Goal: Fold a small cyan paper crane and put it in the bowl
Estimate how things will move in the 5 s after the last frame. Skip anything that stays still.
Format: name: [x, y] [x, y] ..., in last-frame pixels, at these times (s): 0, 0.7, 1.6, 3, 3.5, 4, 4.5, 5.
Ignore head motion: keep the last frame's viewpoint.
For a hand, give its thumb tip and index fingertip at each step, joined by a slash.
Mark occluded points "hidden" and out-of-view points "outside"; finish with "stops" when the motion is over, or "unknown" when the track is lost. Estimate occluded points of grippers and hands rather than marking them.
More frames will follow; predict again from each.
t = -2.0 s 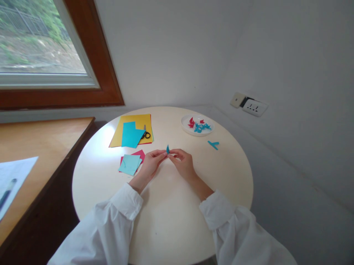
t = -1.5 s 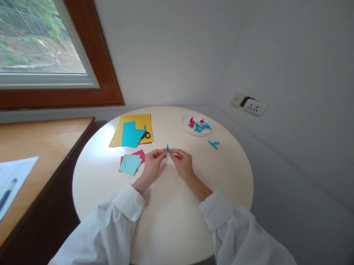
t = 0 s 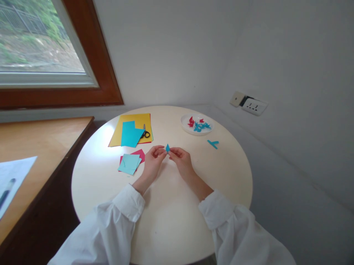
small cyan paper crane: [168, 149] [165, 150] [167, 155] [165, 154] [167, 152] [166, 153] [168, 167] [168, 185]
left hand: [168, 153]/[164, 148] [168, 151]/[167, 152] [169, 153]/[168, 155] [167, 151]/[166, 154] [169, 152]/[169, 155] [171, 156]/[167, 162] [169, 160]/[171, 163] [169, 180]/[171, 177]
right hand: [168, 152]/[168, 151] [165, 156]/[165, 154] [164, 158]/[164, 160] [164, 158]/[164, 158] [166, 156]/[169, 161] [166, 161]/[169, 166] [166, 172]/[171, 178] [166, 191]/[171, 199]

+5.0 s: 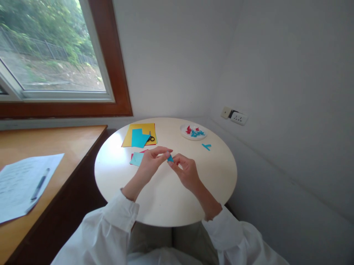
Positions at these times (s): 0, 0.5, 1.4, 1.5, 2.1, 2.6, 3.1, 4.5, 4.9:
small cyan paper crane: [170, 158] [170, 162] [167, 172] [168, 171] [182, 142] [192, 123] [187, 119] [184, 119] [184, 119]
left hand: [171, 153]/[172, 154] [171, 162]/[172, 162] [168, 177]/[172, 175] [169, 176]/[173, 174] [183, 143]/[186, 147] [192, 122]/[194, 128] [187, 117]/[186, 120] [186, 119]/[184, 120] [184, 120]/[185, 117]
right hand: [170, 161]/[172, 168] [170, 168]/[171, 174] [175, 178]/[174, 174] [176, 175]/[174, 173] [188, 148]/[182, 139] [195, 128]/[194, 126] [192, 122]/[191, 123] [187, 118]/[187, 121] [186, 116]/[186, 122]

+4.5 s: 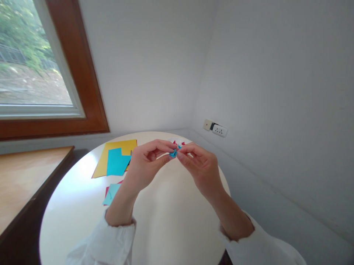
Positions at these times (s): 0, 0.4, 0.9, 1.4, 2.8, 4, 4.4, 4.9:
small cyan paper crane: [174, 154] [173, 153] [172, 153] [171, 154] [166, 148] [170, 148] stops
left hand: [177, 154]/[173, 154] [175, 154]/[175, 149] [175, 156]/[176, 149] [173, 156]/[176, 151] [171, 147]/[169, 150] [173, 145]/[170, 151] [172, 144]/[169, 148] [170, 144]/[168, 147]
right hand: [178, 153]/[177, 156] [177, 151]/[176, 157] [176, 152]/[176, 157] [175, 152]/[174, 156] [174, 151]/[174, 154] [170, 153]/[168, 152] [171, 152]/[169, 159] [172, 154]/[169, 155]

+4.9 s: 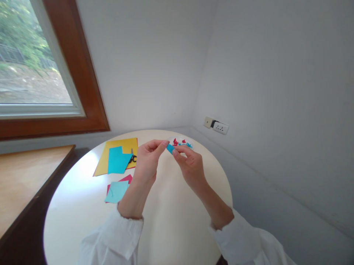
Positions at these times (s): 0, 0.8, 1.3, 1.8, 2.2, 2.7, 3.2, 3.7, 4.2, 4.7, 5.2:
left hand: [172, 141]/[169, 144] [169, 142]/[171, 144] [172, 143]/[172, 151] [173, 144]/[174, 149] [173, 142]/[173, 148] [166, 140]/[168, 145] [164, 138]/[166, 143] [161, 138]/[163, 143] [162, 139]/[163, 146] [169, 142]/[163, 156] [169, 143]/[166, 158]
right hand: [173, 151]/[170, 152] [176, 151]/[173, 157] [176, 148]/[179, 148] [175, 150]/[178, 147] [179, 148]/[180, 146] [180, 149]/[176, 154] [181, 150]/[178, 156] [181, 150]/[179, 157] stops

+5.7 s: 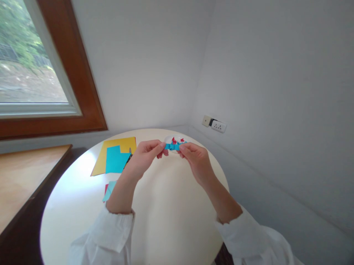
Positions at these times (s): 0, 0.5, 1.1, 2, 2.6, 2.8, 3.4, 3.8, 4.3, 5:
small cyan paper crane: [173, 146] [178, 145] [172, 151] [170, 148] [170, 152] [169, 151] [169, 151] [169, 150] [184, 131] [185, 136]
left hand: [167, 144]/[166, 157] [171, 147]/[174, 156] [173, 148]/[171, 143] [170, 147]/[171, 148] [170, 151]/[169, 151] [169, 150]/[168, 151] [169, 149]/[167, 152] [170, 149]/[169, 151] [158, 141]/[159, 145] [149, 134]/[150, 137]
right hand: [180, 146]/[178, 152] [187, 140]/[184, 145] [179, 145]/[178, 149] [174, 150]/[172, 152] [175, 150]/[174, 154] [175, 150]/[175, 153] [174, 150]/[174, 153] [174, 150]/[173, 152] [187, 130]/[187, 131] [187, 135]/[186, 136]

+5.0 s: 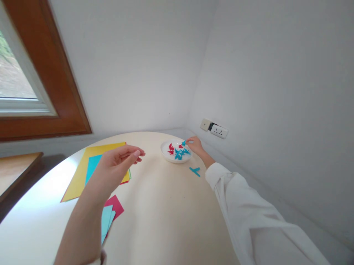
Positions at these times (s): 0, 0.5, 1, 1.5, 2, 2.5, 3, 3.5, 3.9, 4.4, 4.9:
small cyan paper crane: [184, 144] [185, 148] [186, 153] stops
red paper square: [114, 206] [114, 206] [114, 206] [114, 206] [114, 206] [113, 207] [116, 212] [119, 213] [121, 214] [124, 212] [120, 210]
stack of light blue paper squares: [107, 221] [107, 221] [107, 221] [107, 221] [100, 218] [98, 219] [94, 219] [92, 222] [92, 221] [91, 217] [88, 223]
left hand: [142, 152]/[143, 155] [141, 151]/[142, 154] [111, 144]/[116, 148] [86, 204]/[87, 204] [101, 231]/[100, 216] [94, 229]/[97, 216] [90, 229]/[95, 218] [100, 231]/[98, 216] [98, 231]/[98, 218] [91, 231]/[96, 224] [80, 231]/[88, 228]

